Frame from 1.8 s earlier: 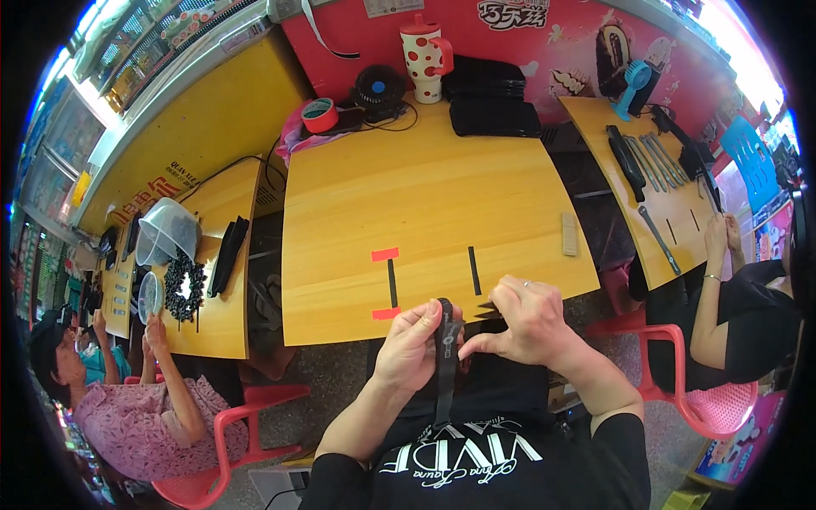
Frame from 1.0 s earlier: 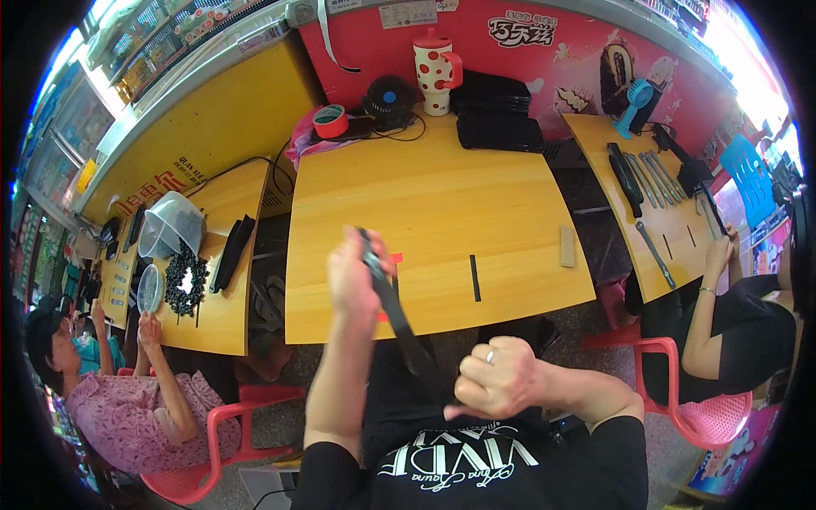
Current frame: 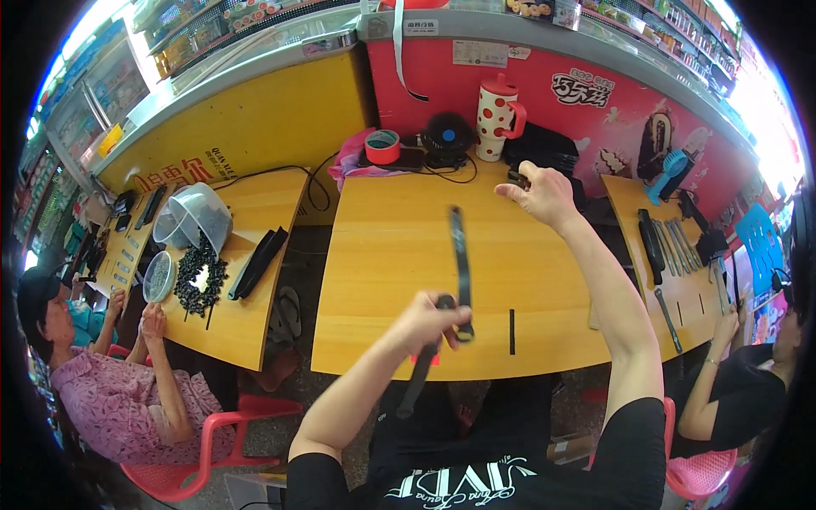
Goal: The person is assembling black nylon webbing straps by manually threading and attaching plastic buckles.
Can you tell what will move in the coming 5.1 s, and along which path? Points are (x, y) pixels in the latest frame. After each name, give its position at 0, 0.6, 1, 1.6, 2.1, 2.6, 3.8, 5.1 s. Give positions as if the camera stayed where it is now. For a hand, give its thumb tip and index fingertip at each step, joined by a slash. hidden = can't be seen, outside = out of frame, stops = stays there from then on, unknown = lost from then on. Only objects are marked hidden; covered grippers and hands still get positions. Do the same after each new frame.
black webbing strap: (462, 272) (371, 218) stops
bunch of black webbing straps: (425, 358) (342, 275) (344, 307) (456, 418) (466, 419) (464, 407) (457, 408) (468, 409)
small thread snips: (518, 178) (516, 296) (534, 324) (496, 380) (503, 379) (496, 378) (521, 367) (498, 387)
left hand: (473, 309)/(462, 318) (366, 233)/(357, 238) (354, 218)/(376, 243) (459, 371)/(478, 377) (472, 375)/(487, 379) (479, 382)/(484, 383) (469, 375)/(484, 384) (476, 386)/(482, 396)
right hand: (497, 193)/(526, 187) (500, 306)/(523, 298) (520, 335)/(537, 328) (492, 395)/(503, 375) (500, 390)/(511, 364) (501, 389)/(511, 363) (516, 380)/(527, 362) (510, 400)/(514, 385)

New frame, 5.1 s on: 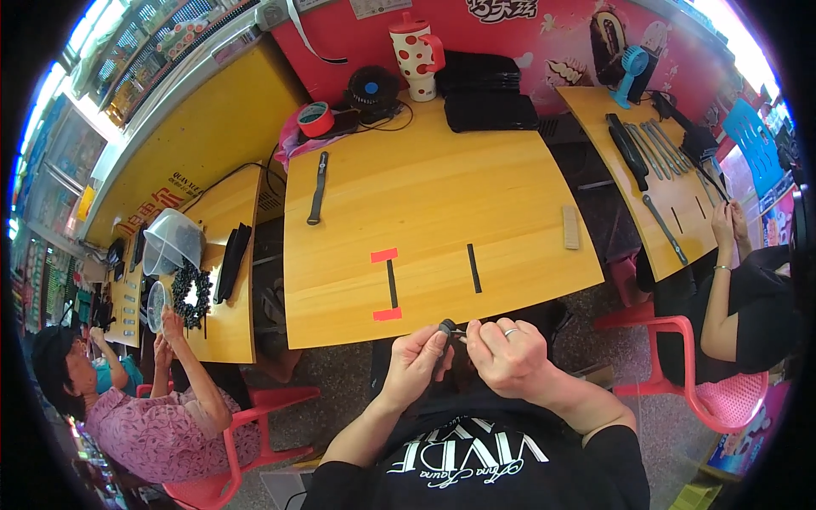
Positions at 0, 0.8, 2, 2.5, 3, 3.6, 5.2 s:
left hand: (442, 333)/(454, 343) (432, 330)/(458, 340) (446, 339)/(461, 342) (450, 335)/(457, 337) (449, 339)/(461, 334) (444, 331)/(461, 324) (436, 330)/(455, 323)

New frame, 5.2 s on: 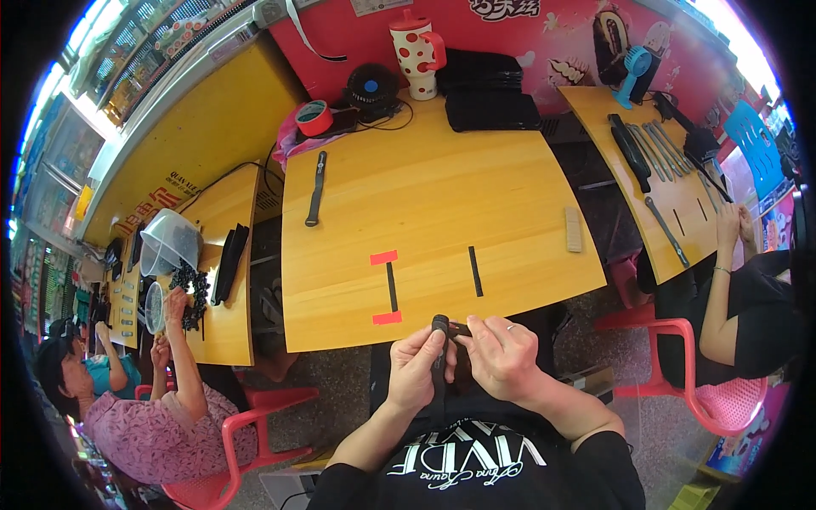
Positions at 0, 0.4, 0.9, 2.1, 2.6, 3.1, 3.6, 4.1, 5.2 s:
black webbing strap: hidden hidden hidden hidden hidden hidden hidden (430, 371) (350, 178)
bunch of black webbing straps: (439, 366) (438, 365) (437, 364) (444, 378) (447, 377) (443, 378) (385, 358) (300, 372) (337, 224)
small thread snips: (460, 329) (456, 332) (455, 330) (461, 335) hidden hidden hidden hidden (515, 246)
left hand: (437, 334)/(456, 326) (441, 336)/(453, 324) (437, 333)/(452, 321) (438, 344)/(460, 347) (450, 358)/(461, 349) (433, 340)/(443, 338) (333, 292)/(355, 292) (270, 316)/(291, 299) (351, 182)/(336, 180)
right hand: (468, 339)/(472, 318) (468, 342)/(468, 322) (466, 340)/(466, 322) (462, 350)/(484, 346) (468, 363)/(494, 357) (472, 385)/(486, 384) (458, 434)/(482, 417) (470, 355)/(497, 349) (505, 248)/(521, 248)

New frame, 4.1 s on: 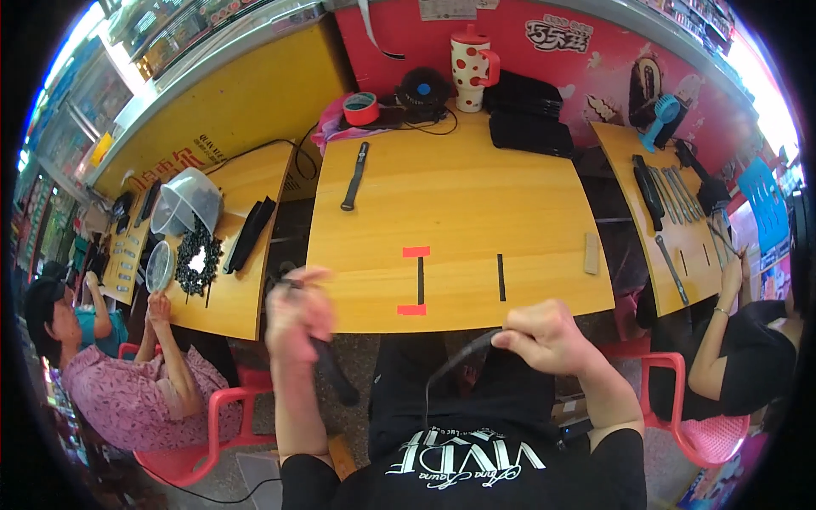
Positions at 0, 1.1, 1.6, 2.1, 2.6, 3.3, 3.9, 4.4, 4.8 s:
black webbing strap: (449, 365) (386, 173) (389, 182) stops
bunch of black webbing straps: (321, 349) (364, 216) (336, 150) (438, 378) (443, 373) (449, 365) (456, 356) (465, 348) (463, 351)
small thread snips: hidden (536, 261) (534, 259) (521, 293) (486, 335) (488, 330) (489, 334) (490, 334) (485, 339)
left hand: (302, 288)/(325, 275) (385, 178)/(370, 173) (352, 151)/(337, 158) (436, 313)/(467, 316) (453, 322)/(475, 314) (460, 322)/(480, 315) (466, 331)/(479, 325) (467, 340)/(475, 346) (465, 348)/(455, 367)
right hand: (495, 350)/(519, 348) (526, 262)/(541, 264) (525, 261)/(539, 261) (506, 294)/(517, 273) (485, 348)/(494, 316) (488, 348)/(496, 314) (488, 348)/(500, 316) (489, 345)/(498, 330) (491, 348)/(500, 339)

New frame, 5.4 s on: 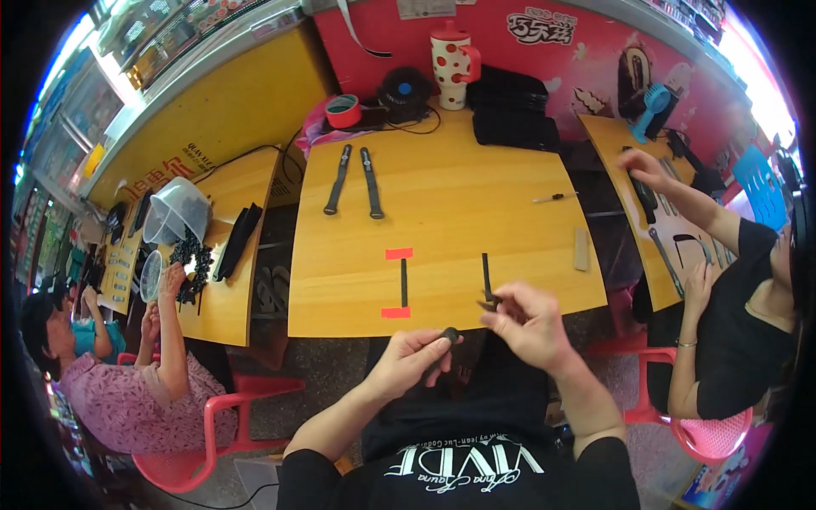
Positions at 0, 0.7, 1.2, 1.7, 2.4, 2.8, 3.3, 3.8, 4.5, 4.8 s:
bunch of black webbing straps: (440, 354) (436, 360) (439, 366) (446, 357) (442, 385) (447, 384) (446, 384) (445, 386) (444, 385) (438, 375)
small thread snips: (493, 305) (467, 319) (467, 326) (466, 330) (473, 334) (477, 336) (476, 333) (478, 340) (481, 349) (482, 354)
left hand: (446, 341)/(461, 343) (445, 335)/(462, 332) (449, 338)/(464, 334) (449, 349)/(456, 338) (446, 341)/(466, 347) (446, 339)/(467, 340) (447, 338)/(471, 340) (446, 340)/(467, 342) (449, 340)/(464, 348) (425, 315)/(448, 325)
right hand: (484, 320)/(492, 303) (470, 341)/(480, 323) (469, 340)/(477, 329) (467, 352)/(482, 346) (468, 349)/(491, 356) (471, 352)/(496, 349) (469, 353)/(490, 341) (466, 353)/(490, 345) (460, 378)/(483, 374) (466, 376)/(495, 360)

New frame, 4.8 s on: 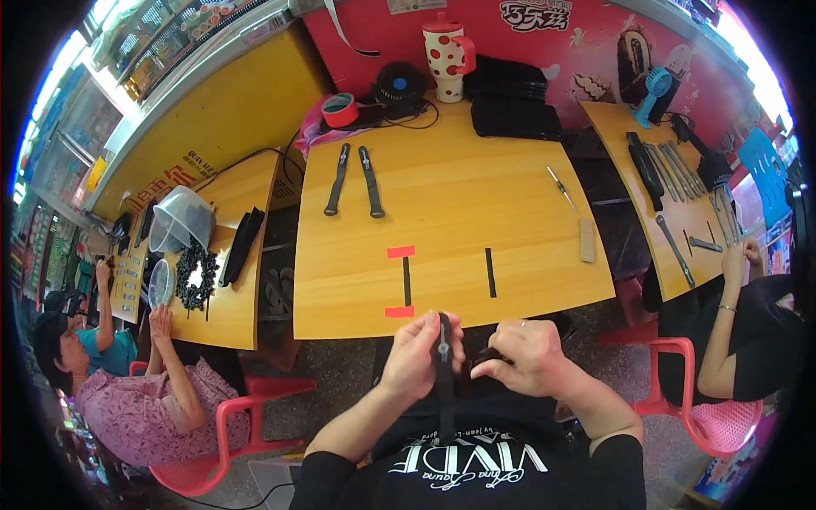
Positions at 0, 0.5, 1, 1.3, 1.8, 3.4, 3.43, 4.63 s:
black webbing strap: hidden hidden hidden hidden hidden (438, 370) (451, 363) (318, 181)
bunch of black webbing straps: (445, 372) (445, 377) (401, 378) (424, 365) (439, 366) (396, 351) (406, 362) (300, 191)
small thread snips: (486, 356) (468, 270) (428, 124) stops
thin metal awl with black grip: (561, 187) (561, 187) (561, 187) (550, 172) (455, 324) hidden hidden hidden
left hand: (430, 312)/(454, 321) (449, 346)/(466, 349) (390, 336)/(410, 339) (419, 326)/(437, 330) (441, 326)/(458, 329) (397, 347)/(400, 329) (410, 356)/(413, 340) (318, 175)/(310, 181)
right hand: (473, 373)/(502, 356) (461, 284)/(460, 270) (459, 154)/(467, 147) (551, 176)/(558, 174) (471, 326)/(464, 323) (459, 341)/(493, 334) (455, 338)/(489, 332) (503, 274)/(520, 277)

